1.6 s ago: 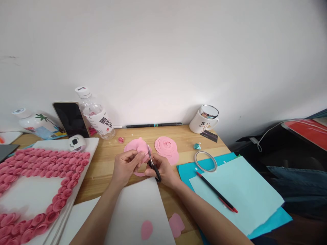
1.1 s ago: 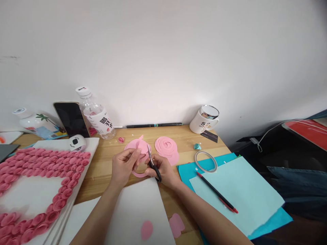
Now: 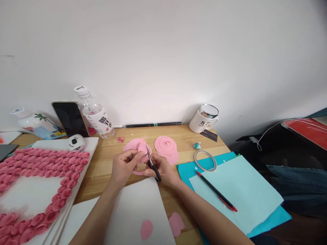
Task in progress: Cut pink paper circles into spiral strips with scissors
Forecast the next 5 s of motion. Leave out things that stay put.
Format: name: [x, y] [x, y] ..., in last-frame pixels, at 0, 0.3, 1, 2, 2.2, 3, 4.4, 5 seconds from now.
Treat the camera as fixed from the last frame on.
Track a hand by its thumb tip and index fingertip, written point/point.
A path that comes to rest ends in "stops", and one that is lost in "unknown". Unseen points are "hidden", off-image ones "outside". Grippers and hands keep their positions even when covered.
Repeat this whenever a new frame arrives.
black-handled scissors: [152, 165] [152, 165] [153, 164] [163, 152] [161, 153] [152, 159] [181, 141] [176, 141]
pink paper spiral: [141, 155] [141, 155] [143, 157] [140, 165] [141, 164] [139, 169] [165, 144] [165, 144]
left hand: [143, 154]/[141, 161] [141, 152]/[141, 158] [145, 154]/[142, 161] [137, 152]/[135, 151] [137, 159]/[133, 155] [135, 162]/[134, 156] [140, 157]/[140, 153] [140, 156]/[140, 155]
right hand: [143, 177]/[148, 166] [142, 177]/[147, 167] [143, 176]/[149, 167] [154, 152]/[157, 147] [151, 156]/[155, 148] [149, 162]/[149, 155] [177, 141]/[179, 140] [173, 142]/[175, 138]

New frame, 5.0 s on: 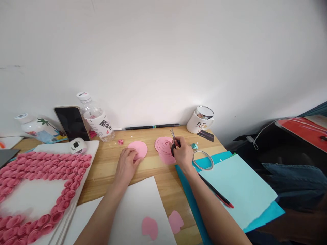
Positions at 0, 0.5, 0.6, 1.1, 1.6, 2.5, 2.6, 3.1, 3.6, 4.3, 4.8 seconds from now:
black-handled scissors: [175, 142] [171, 144] [170, 144] [168, 145] [167, 146] [167, 147] [166, 148] [162, 153] [154, 163] stops
pink paper circle: [138, 149] [137, 149] [137, 149] [135, 145] [137, 150] [135, 143] [134, 149] [144, 148] [137, 147] stops
left hand: [140, 158]/[140, 156] [135, 155]/[138, 160] [135, 155]/[138, 160] [130, 151]/[133, 155] [137, 159]/[138, 162] [132, 153]/[136, 150] [134, 151]/[134, 150] [148, 155]/[147, 162] [144, 153]/[145, 159] [145, 154]/[145, 160] [146, 154]/[145, 163]
right hand: [172, 143]/[174, 140] [168, 145]/[169, 141] [167, 145]/[168, 141] [165, 147]/[166, 143] [164, 147]/[165, 143] [161, 148]/[164, 144] [158, 151]/[162, 145] [152, 159]/[155, 151] [145, 175]/[146, 162] [144, 171]/[148, 163] [144, 169]/[147, 164]

